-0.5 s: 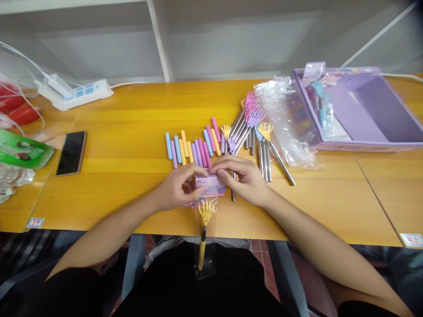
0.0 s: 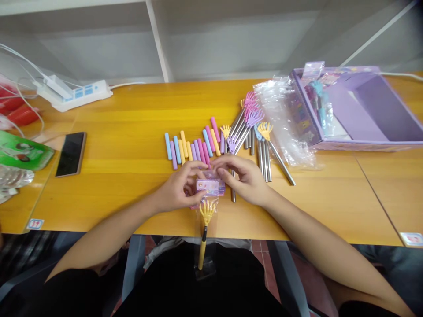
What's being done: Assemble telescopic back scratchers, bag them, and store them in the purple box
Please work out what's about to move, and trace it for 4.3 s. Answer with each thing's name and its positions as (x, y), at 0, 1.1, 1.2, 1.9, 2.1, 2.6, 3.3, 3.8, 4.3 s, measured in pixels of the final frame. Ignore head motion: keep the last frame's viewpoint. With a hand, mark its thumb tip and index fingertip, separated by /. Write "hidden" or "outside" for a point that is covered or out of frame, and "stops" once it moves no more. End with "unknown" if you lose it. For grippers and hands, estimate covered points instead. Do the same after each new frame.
bagged yellow back scratcher: (205, 225) (205, 227) (203, 219) (411, 18) (368, 96) (342, 110) stops
blue-clawed telescopic back scratcher: (260, 151) (260, 151) (260, 151) (260, 151) (260, 151) (260, 151) (260, 151) (256, 158) (260, 160)
left hand: (206, 195)/(208, 172) (211, 216)/(207, 187) (207, 203)/(202, 176) (183, 160)/(183, 154) (183, 161)/(184, 155) (199, 178)/(194, 179) (166, 153)/(166, 149) (162, 157)/(158, 146) (160, 153)/(155, 143)
right hand: (219, 171)/(211, 167) (213, 195)/(199, 162) (218, 204)/(199, 173) (329, 95)/(333, 85) (348, 110)/(349, 111) unknown

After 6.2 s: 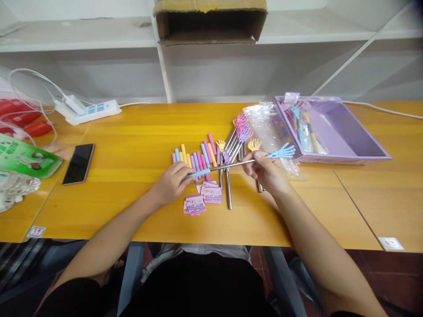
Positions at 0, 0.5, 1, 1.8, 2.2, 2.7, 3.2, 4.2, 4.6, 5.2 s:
light blue handle grip: (198, 174) (195, 173) (199, 179) (199, 184) (199, 184) (202, 180) (201, 199) (177, 217) (166, 214) (145, 216)
blue-clawed telescopic back scratcher: (251, 161) (247, 162) (237, 170) (228, 177) (226, 179) (227, 173) (223, 194) (223, 214) (228, 214) (236, 216)
left hand: (194, 178)/(196, 176) (192, 176)/(196, 174) (197, 182)/(201, 179) (202, 187)/(206, 183) (202, 188)/(206, 183) (198, 178)/(202, 180) (204, 203)/(201, 197) (179, 212)/(169, 211) (168, 212)/(157, 212) (149, 215)/(137, 217)
right hand: (254, 153)/(246, 163) (253, 156)/(240, 164) (234, 169)/(222, 175) (222, 177)/(211, 184) (221, 178)/(208, 186) (225, 179)/(215, 157) (244, 189)/(233, 182) (265, 210)/(268, 215) (287, 210)/(287, 215) (319, 210)/(321, 215)

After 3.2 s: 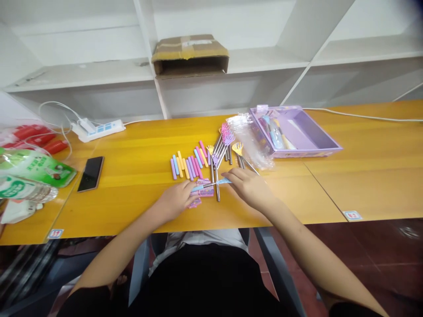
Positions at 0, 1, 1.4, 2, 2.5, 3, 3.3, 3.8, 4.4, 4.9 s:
light blue handle grip: (196, 189) (178, 206) (169, 203) (152, 208) (145, 211) (146, 204) (145, 205) (181, 211) hidden hidden
blue-clawed telescopic back scratcher: (213, 184) (215, 201) (218, 200) (225, 202) (233, 205) (227, 197) (226, 198) (213, 206) (214, 208) (212, 210)
left hand: (199, 195)/(197, 192) (180, 206)/(172, 207) (171, 205)/(162, 208) (155, 209)/(145, 212) (146, 209)/(138, 212) (150, 205)/(141, 209) (151, 206)/(142, 209) (183, 212)/(173, 213) (189, 216)/(181, 212) (194, 218)/(186, 212)
right hand: (230, 181)/(222, 177) (249, 196)/(252, 202) (265, 195)/(267, 200) (294, 196)/(296, 199) (308, 197)/(318, 202) (303, 191)/(303, 191) (300, 193)/(299, 193) (248, 201)/(248, 204) (245, 201)/(248, 205) (237, 205)/(238, 209)

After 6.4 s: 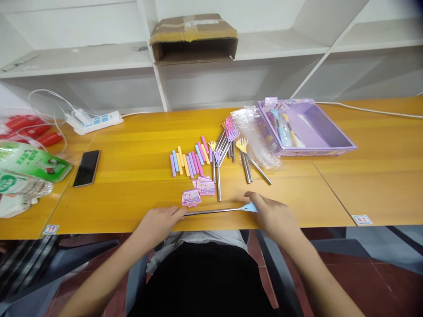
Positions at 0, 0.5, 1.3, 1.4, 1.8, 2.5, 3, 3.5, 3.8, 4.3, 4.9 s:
blue-clawed telescopic back scratcher: (217, 210) (238, 211) (236, 207) (236, 206) (236, 209) (221, 211) (221, 212) (222, 213) (220, 216) (216, 217) (216, 218)
left hand: (180, 217)/(182, 215) (147, 215)/(156, 213) (154, 214)/(157, 210) (155, 214)/(157, 210) (156, 216)/(160, 211) (192, 219)/(191, 217) (195, 218)/(192, 218) (195, 222)/(192, 224) (196, 221)/(198, 223) (209, 224)/(201, 223) (210, 224)/(201, 223)
right hand: (260, 208)/(247, 198) (320, 203)/(315, 195) (305, 193)/(312, 201) (305, 194)/(312, 201) (303, 194)/(310, 204) (242, 199)/(250, 206) (239, 199)/(247, 204) (238, 201)/(241, 203) (234, 207)/(236, 207) (233, 213)/(229, 207) (237, 215)/(225, 205)

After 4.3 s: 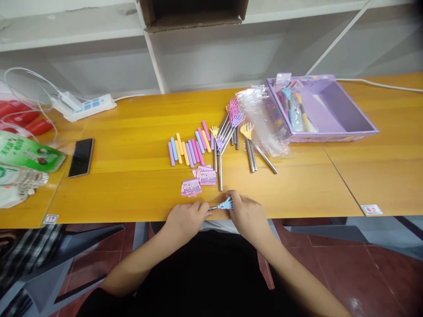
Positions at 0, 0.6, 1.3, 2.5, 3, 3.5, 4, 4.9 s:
blue-clawed telescopic back scratcher: (216, 207) (215, 208) (212, 208) (238, 197) (237, 198) (240, 202) (216, 204) (209, 208)
left hand: (208, 214)/(201, 213) (209, 214)/(200, 213) (206, 212)/(197, 212) (157, 207)/(151, 212) (158, 208)/(150, 213) (159, 212)/(153, 215) (198, 211)/(191, 213) (203, 212)/(195, 213)
right hand: (233, 202)/(229, 197) (237, 205)/(225, 195) (233, 203)/(225, 199) (319, 184)/(313, 180) (317, 187)/(310, 179) (311, 187)/(311, 185) (237, 199)/(233, 192) (222, 203)/(217, 197)

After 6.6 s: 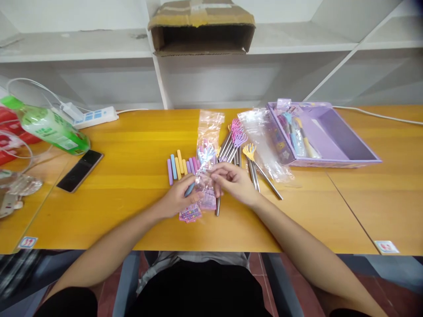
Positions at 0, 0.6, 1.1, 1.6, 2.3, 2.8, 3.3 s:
light blue handle grip: (190, 189) (191, 196) (238, 188) hidden hidden hidden (200, 177)
blue-clawed telescopic back scratcher: (200, 173) (207, 178) (232, 166) (207, 183) (207, 182) (204, 186) (183, 169)
clear plastic sleeve bag: (208, 154) (206, 163) (171, 159) (157, 158) (168, 164) (184, 171) (157, 155)
left hand: (204, 192)/(203, 189) (207, 201)/(203, 202) (181, 168)/(180, 170) (172, 159)/(168, 165) (180, 164)/(177, 168) (191, 174)/(187, 172) (159, 152)/(160, 157)
right hand: (214, 176)/(213, 173) (206, 183)/(204, 181) (232, 164)/(224, 167) (208, 187)/(199, 186) (208, 186)/(203, 188) (203, 192)/(216, 189) (212, 185)/(209, 181)

